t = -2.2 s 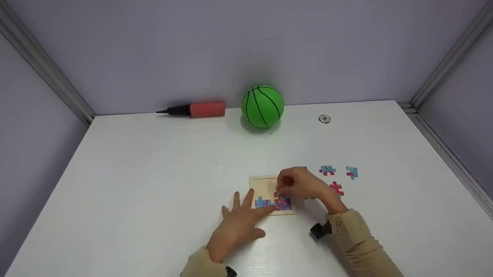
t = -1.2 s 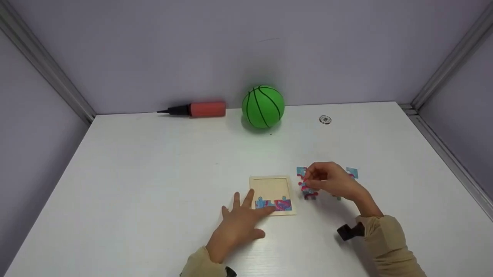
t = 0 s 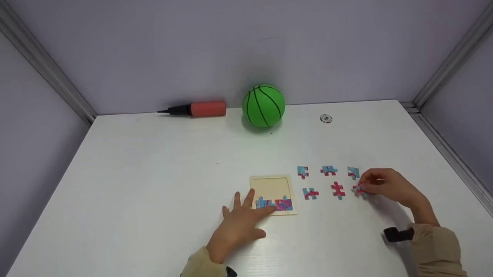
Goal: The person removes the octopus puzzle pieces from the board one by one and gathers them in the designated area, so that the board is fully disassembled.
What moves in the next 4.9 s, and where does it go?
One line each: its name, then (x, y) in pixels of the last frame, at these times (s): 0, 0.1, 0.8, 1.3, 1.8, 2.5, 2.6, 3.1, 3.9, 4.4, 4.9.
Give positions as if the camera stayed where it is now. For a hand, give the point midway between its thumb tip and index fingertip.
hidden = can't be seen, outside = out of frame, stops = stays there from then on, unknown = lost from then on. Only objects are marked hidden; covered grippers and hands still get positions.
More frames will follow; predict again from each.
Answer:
blue corner puzzle piece: (261, 203) (261, 203) (261, 203) (261, 203) (261, 203) (261, 203) (261, 203) (262, 204) (263, 203) (270, 198) (285, 198)
right hand: (359, 184) (359, 185) (360, 187) (358, 180) (307, 179) (265, 191) (264, 193) (262, 195) (264, 195) (271, 186) (286, 189)

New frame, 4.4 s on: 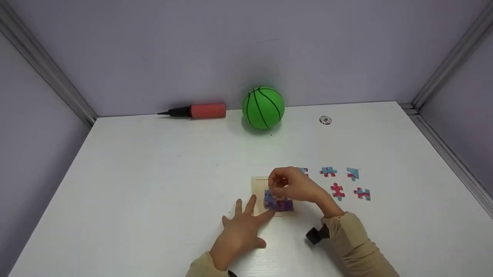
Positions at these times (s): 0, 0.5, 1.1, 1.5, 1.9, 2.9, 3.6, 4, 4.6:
blue corner puzzle piece: (270, 199) (285, 199) (315, 216) stops
right hand: (271, 188) (286, 190) (313, 205) (313, 206) (312, 207) (273, 193) (271, 198) stops

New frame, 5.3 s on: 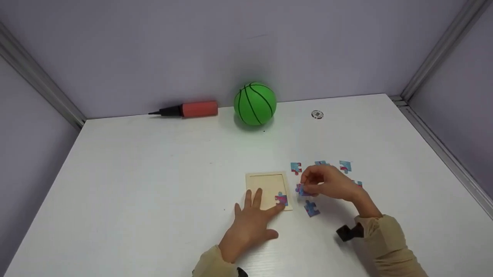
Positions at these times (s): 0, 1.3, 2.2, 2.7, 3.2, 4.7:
blue and purple edge puzzle piece: (304, 190) (338, 206) (342, 204) stops
pink and purple corner puzzle piece: (282, 200) (282, 200) (282, 200) (282, 200) (282, 200) (343, 197)
left hand: (282, 218) (281, 218) (271, 215) (272, 215) unknown
right hand: (302, 186) (335, 199) (279, 192) (280, 196) (281, 196) (339, 188)

